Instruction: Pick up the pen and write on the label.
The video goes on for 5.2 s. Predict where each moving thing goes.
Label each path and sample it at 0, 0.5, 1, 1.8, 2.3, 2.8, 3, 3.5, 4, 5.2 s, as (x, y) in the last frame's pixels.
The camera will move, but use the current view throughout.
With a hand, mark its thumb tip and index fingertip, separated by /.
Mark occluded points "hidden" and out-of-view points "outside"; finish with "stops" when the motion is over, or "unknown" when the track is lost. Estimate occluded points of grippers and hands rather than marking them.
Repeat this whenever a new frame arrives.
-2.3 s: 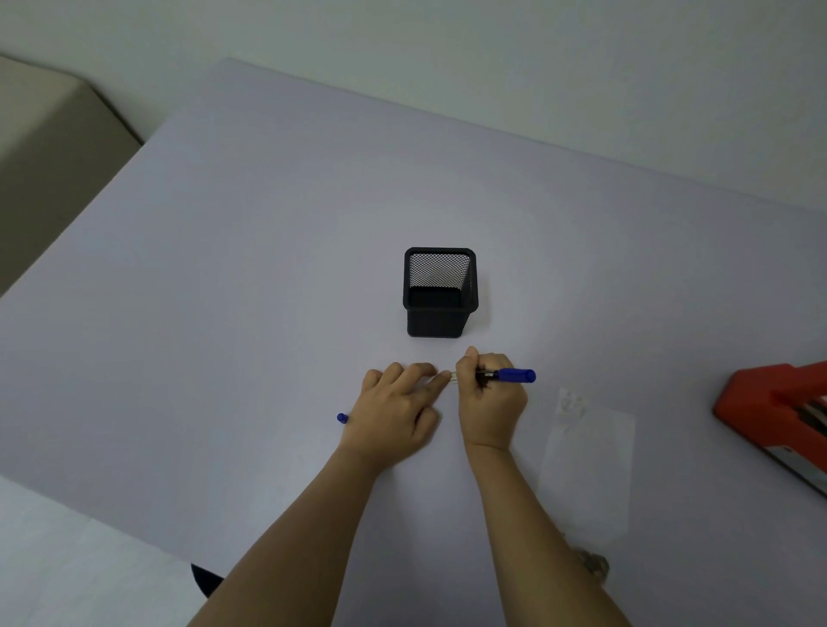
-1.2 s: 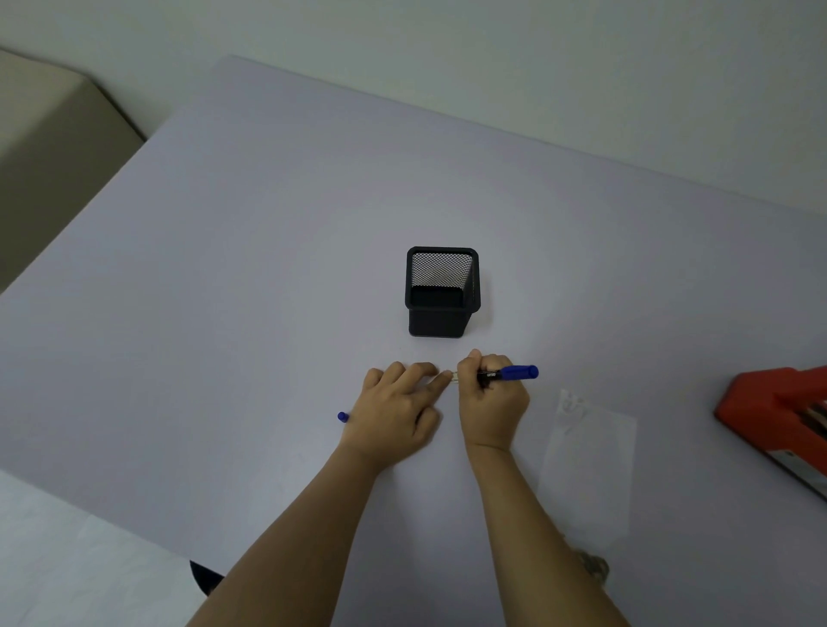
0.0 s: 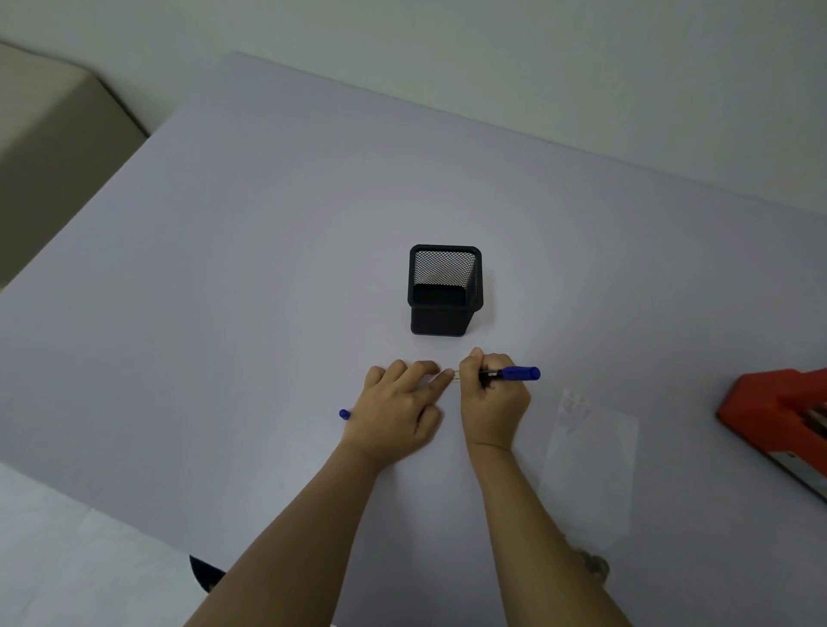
blue and black marker pen: (500, 374) (497, 374) (498, 373) (500, 374) (501, 374) (500, 374) (501, 372) (503, 372) (501, 373) (615, 453)
left hand: (432, 401)/(442, 375) (430, 401)/(441, 374) (430, 401)/(443, 375) (431, 400)/(442, 375) (432, 399)/(441, 374) (432, 400)/(441, 375) (430, 400)/(441, 375) (430, 400)/(441, 376) (431, 400)/(442, 375) (439, 372)/(447, 366)
right hand: (479, 352)/(471, 375) (479, 350)/(470, 374) (478, 350)/(470, 373) (479, 350)/(471, 375) (482, 349)/(474, 375) (480, 350)/(471, 374) (480, 349)/(473, 374) (482, 348)/(471, 372) (480, 349)/(471, 373) (610, 430)/(594, 443)

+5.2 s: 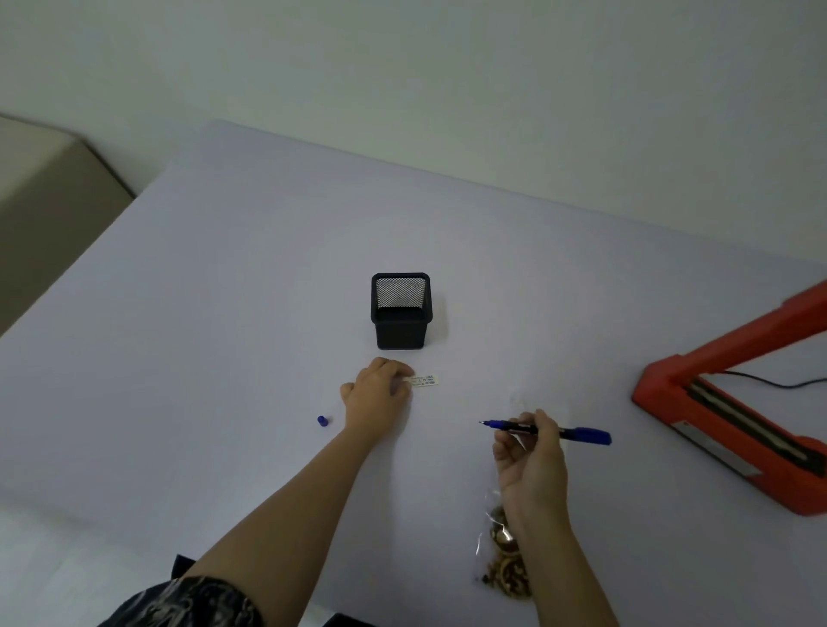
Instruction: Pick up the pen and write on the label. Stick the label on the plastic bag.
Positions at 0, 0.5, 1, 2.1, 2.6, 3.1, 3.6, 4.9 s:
blue and black marker pen: (545, 430) (530, 430) (503, 423) (462, 408) (405, 295) (404, 306) (409, 300) (409, 300)
small blue pen cap: (323, 420) (359, 423) (416, 428) (400, 422) hidden hidden hidden hidden
small white written label: (423, 381) (423, 381) (423, 381) (423, 381) (423, 381) (423, 381) (423, 381) (450, 377)
left hand: (403, 380)/(411, 375) (324, 425)/(328, 405) (399, 427)/(414, 418) (393, 392)/(403, 438) (374, 305)/(375, 311) (378, 301)/(369, 283) (411, 386)/(404, 366) (433, 370)/(439, 368)
right hand: (535, 408)/(521, 417) (517, 408)/(510, 416) (494, 408)/(484, 418) (485, 383)/(478, 380) (413, 268)/(419, 257) (419, 280)/(438, 247) (433, 392)/(436, 366) (468, 377)/(474, 357)

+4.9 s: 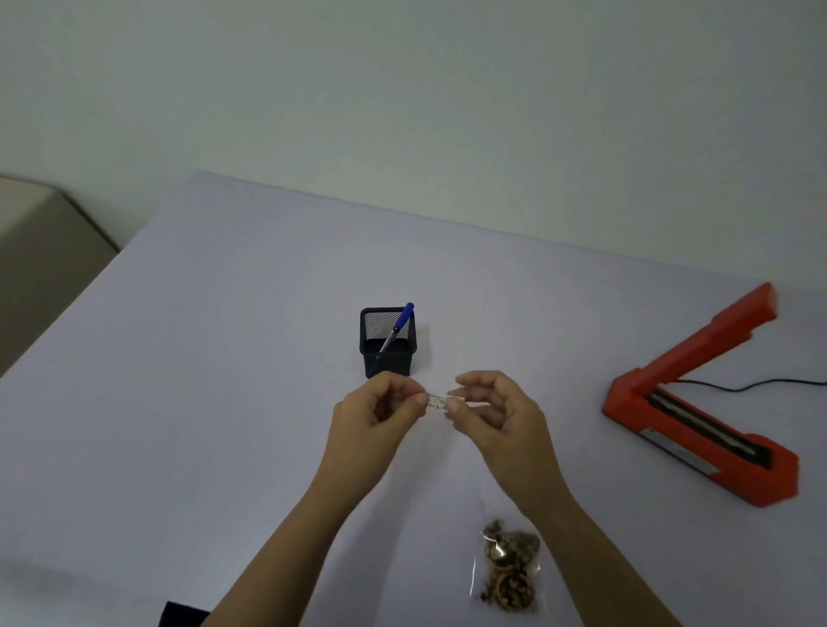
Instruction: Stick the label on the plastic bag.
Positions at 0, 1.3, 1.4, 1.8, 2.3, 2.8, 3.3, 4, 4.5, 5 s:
small white written label: (437, 402) (401, 430) (386, 433) (361, 441) (516, 456) (520, 457) (524, 457) (519, 456) stops
white label backing strip: hidden (425, 425) (404, 434) (379, 452) stops
left hand: (421, 396)/(426, 395) (374, 428)/(382, 427) (356, 440)/(364, 438) (342, 448)/(347, 444) (500, 452)/(499, 453) (512, 450)/(505, 449) (512, 448)/(508, 449) (511, 469)/(510, 450) (513, 480)/(499, 450) (511, 479)/(497, 451)
right hand: (453, 400)/(457, 383) (441, 432)/(442, 428) (415, 439)/(414, 435) (400, 438)/(404, 429) (542, 476)/(542, 452) (539, 478)/(543, 449) (542, 478)/(533, 458) (540, 477)/(530, 461) (539, 478)/(529, 460) (544, 483)/(521, 455)

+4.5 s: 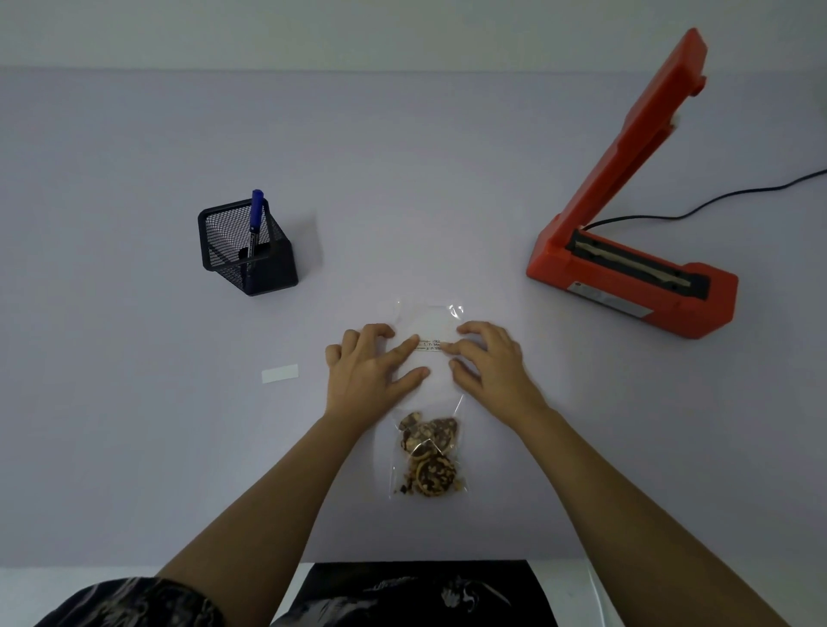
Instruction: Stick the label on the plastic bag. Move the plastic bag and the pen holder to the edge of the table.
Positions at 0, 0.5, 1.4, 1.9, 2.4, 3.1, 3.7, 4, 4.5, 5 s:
blue and black marker pen: (255, 235) (255, 235) (255, 235) (255, 235) (255, 235) (255, 235) (255, 235) (255, 235) (255, 235) (285, 189)
small white written label: (429, 345) (424, 344) (424, 345) (433, 337) (415, 141) (414, 103) stops
clear plastic bag of dried herbs: (429, 406) (429, 406) (429, 406) (432, 394) (417, 219) (415, 164) (412, 147) stops
black mesh pen holder: (248, 247) (248, 247) (248, 247) (248, 247) (248, 247) (248, 247) (248, 247) (248, 247) (251, 250) (278, 202)
left hand: (423, 370)/(411, 341) (420, 370)/(409, 343) (389, 343)/(378, 310) (395, 361)/(393, 357) (378, 168)/(380, 165) (380, 116)/(383, 118) (377, 105)/(378, 103) (296, 97)/(282, 75) (203, 245)/(226, 270) (225, 188)/(244, 220)
right hand: (453, 362)/(443, 345) (457, 365)/(433, 341) (469, 344)/(476, 321) (414, 427)/(456, 376) (411, 215)/(453, 185) (420, 142)/(443, 127) (420, 141)/(437, 128) (360, 218)/(380, 188) (321, 306)/(344, 267) (336, 268)/(364, 232)

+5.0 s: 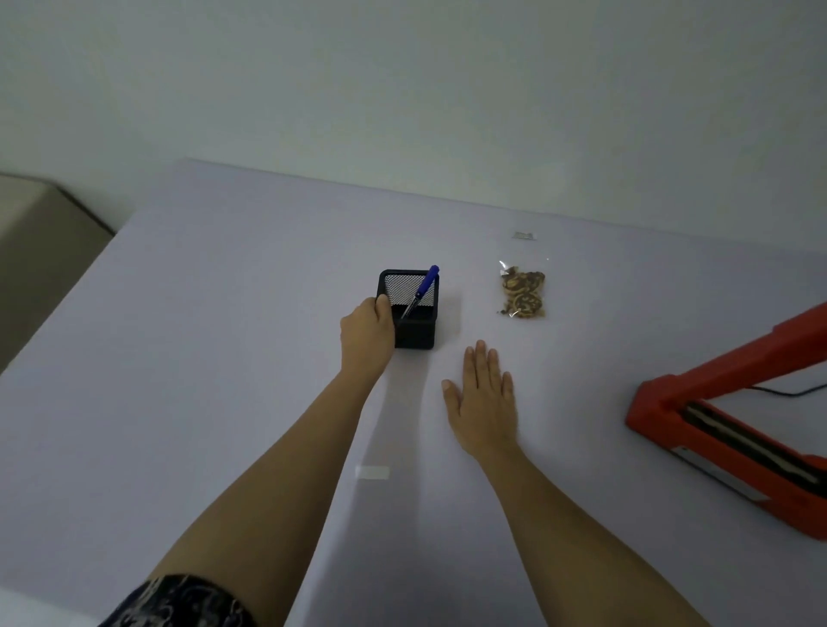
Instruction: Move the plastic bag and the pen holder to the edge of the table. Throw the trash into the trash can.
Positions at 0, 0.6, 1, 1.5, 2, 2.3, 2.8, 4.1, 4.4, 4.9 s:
blue and black marker pen: (416, 299) (482, 196) stops
white label backing strip: (372, 472) (372, 472) (372, 472) (372, 472) (371, 443) (366, 453) (377, 453) outside (218, 626) hidden
black mesh pen holder: (410, 309) (475, 206) stops
left hand: (376, 295)/(383, 324) (451, 186)/(457, 210) (456, 184)/(457, 214) (438, 338)/(432, 324) (389, 468)/(384, 453) (384, 467)/(378, 460) (379, 454)/(371, 466) outside outside (233, 614)/(237, 610)
right hand: (449, 378)/(476, 346) (477, 353)/(500, 330) (479, 354)/(502, 329) (481, 354)/(503, 327) (477, 358)/(500, 329) (474, 358)/(497, 328) (473, 358)/(496, 330) (270, 578)/(282, 543) (288, 562)/(292, 537) (294, 557)/(295, 541)

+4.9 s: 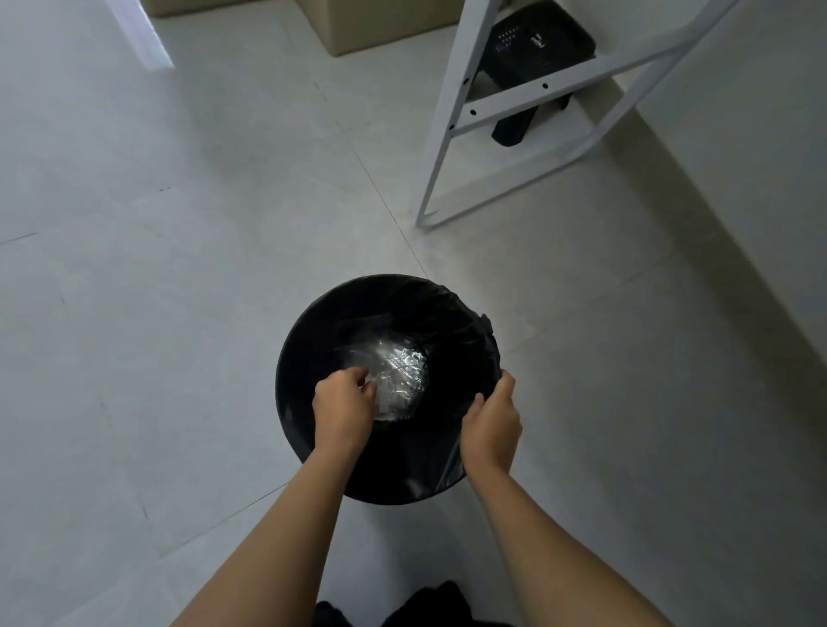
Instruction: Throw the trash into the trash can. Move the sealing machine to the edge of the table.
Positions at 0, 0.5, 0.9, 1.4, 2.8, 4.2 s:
left hand: (368, 377)/(372, 376) (322, 371)/(330, 348) unknown
right hand: (484, 393)/(499, 374) (455, 385)/(505, 349) unknown

